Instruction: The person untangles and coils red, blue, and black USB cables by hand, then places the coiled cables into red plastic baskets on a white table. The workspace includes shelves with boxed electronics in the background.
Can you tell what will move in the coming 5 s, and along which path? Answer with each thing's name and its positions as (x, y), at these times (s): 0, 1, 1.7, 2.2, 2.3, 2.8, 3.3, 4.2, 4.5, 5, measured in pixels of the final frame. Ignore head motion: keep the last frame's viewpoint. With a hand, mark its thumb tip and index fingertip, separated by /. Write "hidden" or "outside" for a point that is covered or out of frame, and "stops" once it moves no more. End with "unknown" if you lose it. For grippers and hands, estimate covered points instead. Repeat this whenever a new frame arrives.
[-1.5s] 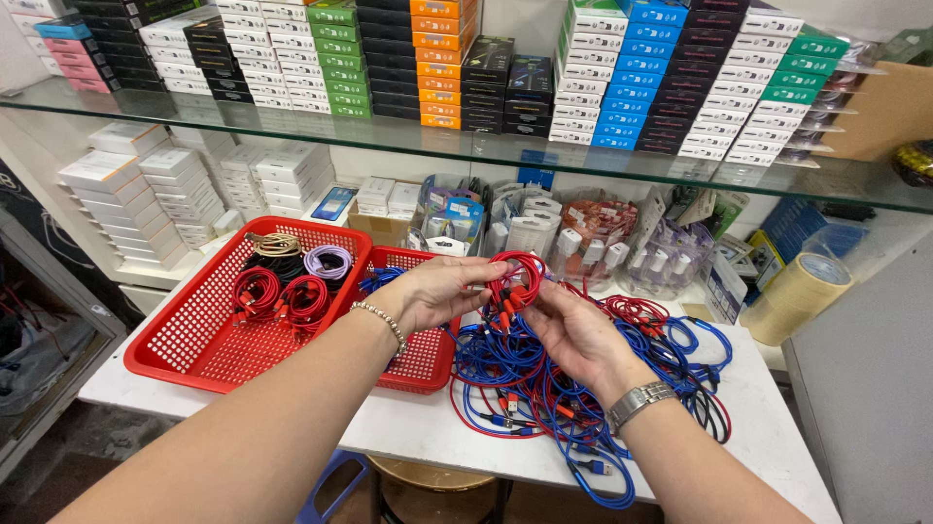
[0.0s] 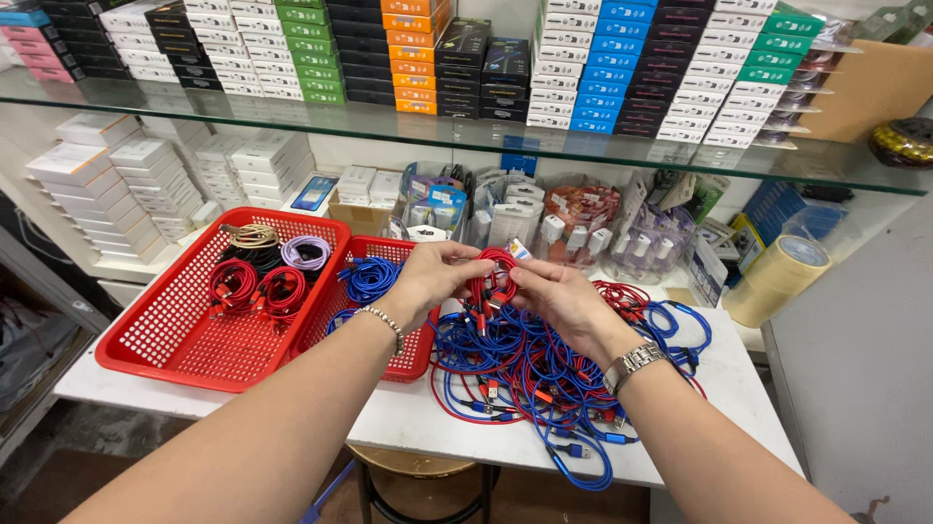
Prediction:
coiled red USB cable: (493, 277) (261, 264) (215, 265) (215, 280) (215, 283) (215, 299) stops
blue USB cable: hidden hidden hidden hidden hidden hidden hidden (598, 266) (656, 267) (580, 282)
left hand: (489, 265)/(484, 261) (239, 265)/(244, 262) (198, 262)/(193, 275) (210, 250)/(196, 219) (235, 243)/(222, 212) (400, 258)/(400, 240) (534, 287)/(537, 274) (578, 262)/(589, 279) (524, 281)/(524, 291) (576, 252)/(592, 251)
right hand: (517, 272)/(504, 272) (280, 255)/(285, 247) (233, 261)/(244, 254) (250, 252)/(261, 241) (270, 250)/(281, 243) (418, 259)/(424, 257) (546, 293)/(546, 290) (629, 237)/(623, 242) (700, 232)/(698, 238) (650, 254)/(625, 262)

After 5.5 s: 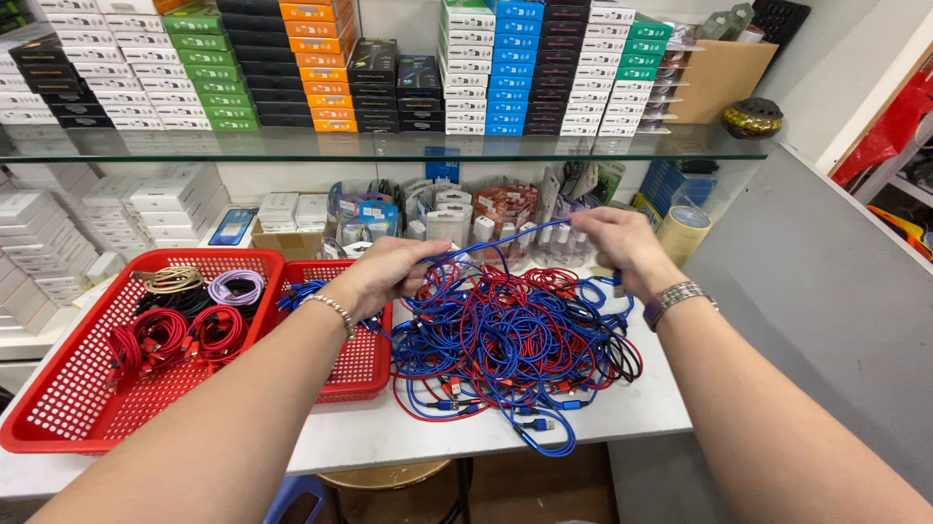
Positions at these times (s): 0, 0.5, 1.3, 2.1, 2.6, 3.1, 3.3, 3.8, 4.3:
blue USB cable: (474, 247) (459, 272) (441, 284) (455, 241) (489, 258) (465, 258) (474, 248) (495, 261) (467, 255)
left hand: (445, 246)/(439, 261) (433, 237)/(442, 241) (455, 306)/(442, 299) (383, 214)/(391, 236) (508, 281)/(504, 292) (458, 246)/(456, 255) (462, 257)/(464, 268) (473, 238)/(481, 245) (408, 235)/(416, 235)
right hand: (578, 223)/(572, 224) (496, 256)/(495, 304) (473, 247)/(460, 265) (580, 247)/(572, 263) (514, 236)/(495, 242) (481, 285)/(473, 294) (523, 225)/(508, 232) (512, 288)/(495, 273) (579, 283)/(575, 306)

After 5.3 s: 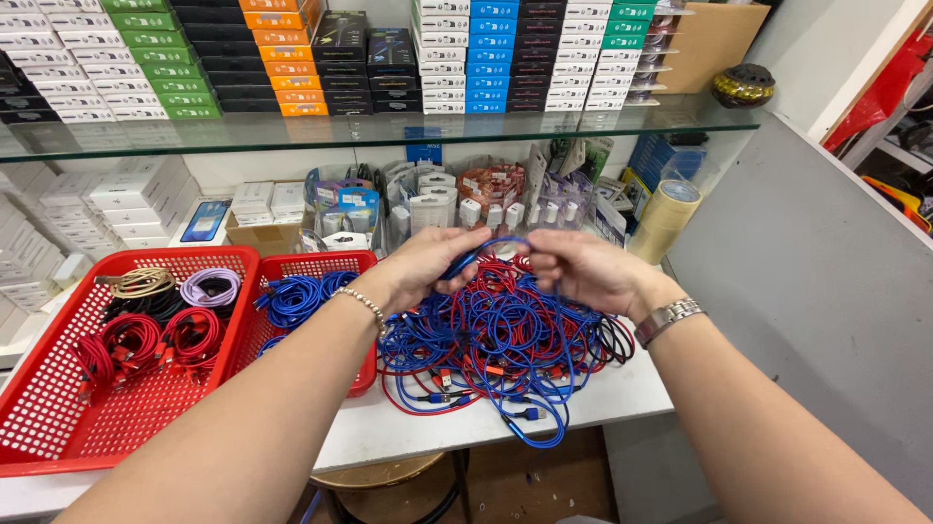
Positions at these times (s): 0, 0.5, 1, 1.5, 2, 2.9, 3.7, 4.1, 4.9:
blue USB cable: (481, 252) (475, 246) (498, 270) (443, 237) (500, 256) (497, 250) (486, 255) (487, 306) (453, 257)
left hand: (485, 234)/(485, 255) (466, 189)/(485, 188) (489, 254)/(499, 276) (448, 183)/(465, 191) (488, 227)/(501, 241) (489, 207)/(503, 210) (477, 214)/(495, 218) (489, 287)/(476, 312) (451, 222)/(461, 227)
right hand: (533, 237)/(522, 255) (480, 301)/(474, 325) (563, 230)/(551, 244) (473, 307)/(452, 320) (535, 261)/(524, 273) (509, 299)/(488, 309) (510, 298)/(493, 311) (515, 293)/(507, 312) (480, 275)/(469, 277)

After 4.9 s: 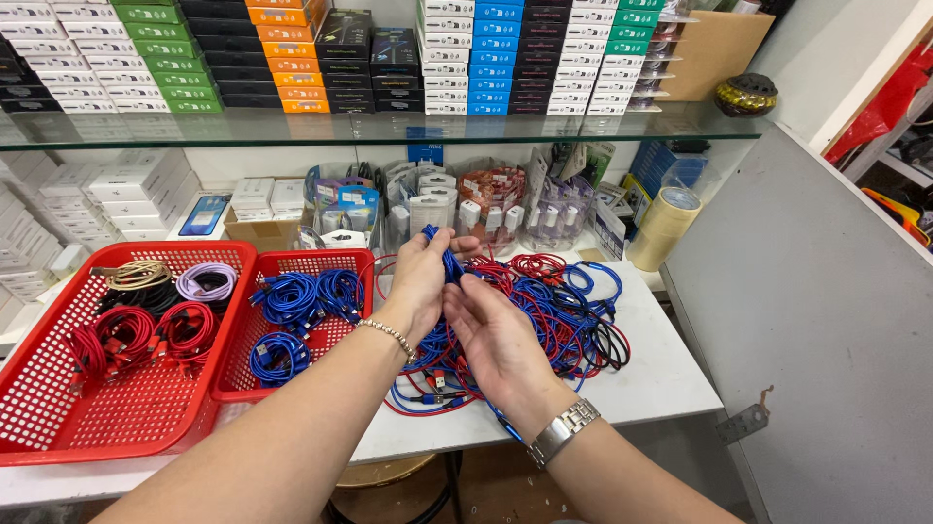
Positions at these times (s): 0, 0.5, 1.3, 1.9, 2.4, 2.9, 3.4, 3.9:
blue USB cable: (448, 262) (470, 274) (474, 272) (281, 331) (254, 350) (260, 352) (268, 353) (268, 353)
left hand: (446, 227)/(456, 232) (481, 246)/(491, 255) (474, 286)/(476, 263) (262, 328)/(251, 320) (260, 379)/(263, 376) (284, 331)/(280, 329) (428, 282)/(429, 280) (475, 327)/(474, 337)
right hand: (473, 281)/(462, 283) (484, 270)/(499, 248) (472, 267)/(480, 267) (312, 314)/(315, 311) (276, 339)/(281, 334) (287, 319)/(294, 318) (471, 286)/(472, 294) (494, 299)/(495, 304)

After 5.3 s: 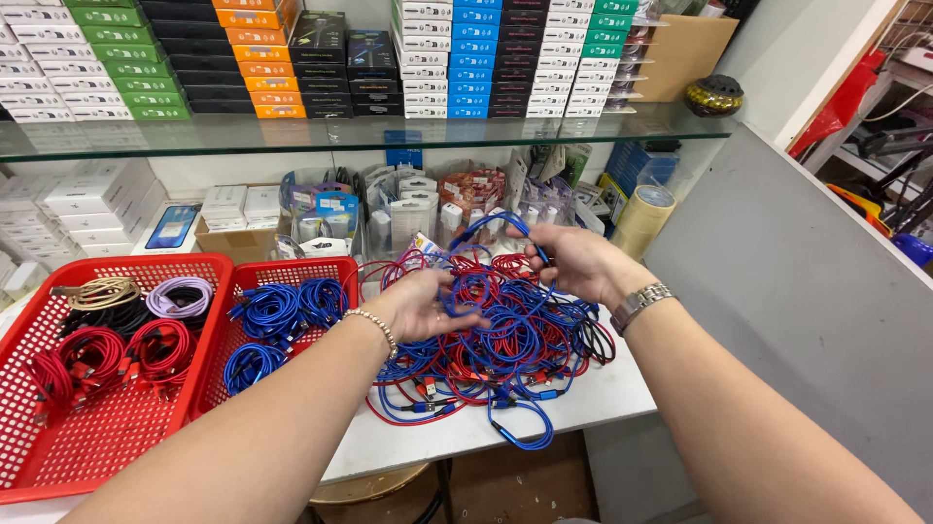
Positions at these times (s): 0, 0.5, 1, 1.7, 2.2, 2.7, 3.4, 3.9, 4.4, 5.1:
blue USB cable: (485, 240) (549, 284) (487, 240) (456, 257) (472, 266) (470, 265) (467, 246) (435, 249) (446, 249) (450, 258)
left hand: (452, 276)/(470, 293) (543, 269)/(536, 246) (410, 214)/(432, 222) (472, 249)/(477, 258) (475, 266)/(470, 282) (475, 261)/(472, 279) (470, 234)/(473, 245) (446, 225)/(441, 239) (415, 199)/(401, 218) (422, 230)/(439, 253)
right hand: (531, 232)/(513, 237) (545, 259)/(538, 275) (559, 273)/(545, 287) (493, 290)/(508, 281) (504, 280)/(499, 276) (496, 276)/(499, 272) (538, 295)/(540, 311) (543, 346)/(541, 348) (530, 283)/(528, 318) (550, 309)/(542, 322)

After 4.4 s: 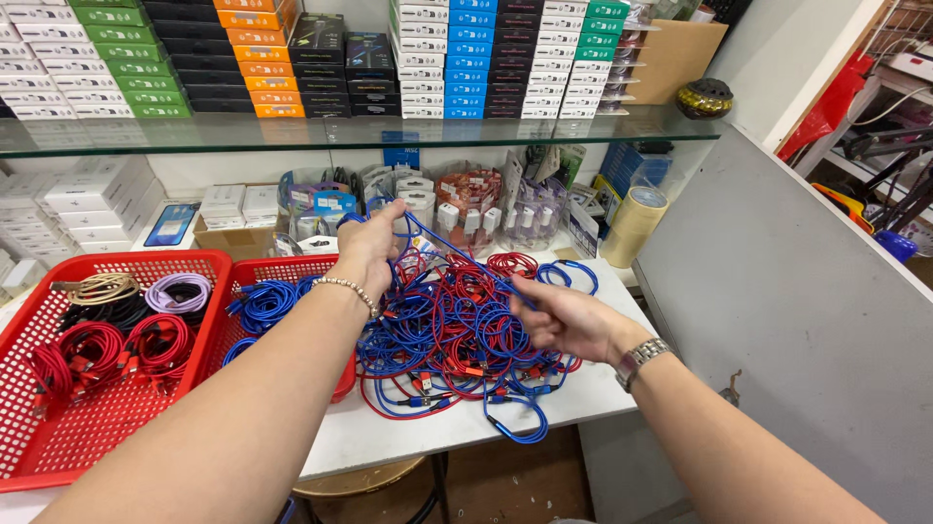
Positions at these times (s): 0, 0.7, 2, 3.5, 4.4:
blue USB cable: (437, 245) (441, 254) (469, 230) (470, 277) (446, 265)
left hand: (407, 196)/(393, 215) (414, 226)/(431, 249) (454, 218)/(455, 245) (480, 260)/(483, 295) (449, 206)/(462, 210)
right hand: (520, 277)/(518, 311) (540, 303)/(533, 316) (535, 223)/(526, 235) (539, 238)/(527, 252) (495, 325)/(482, 361)

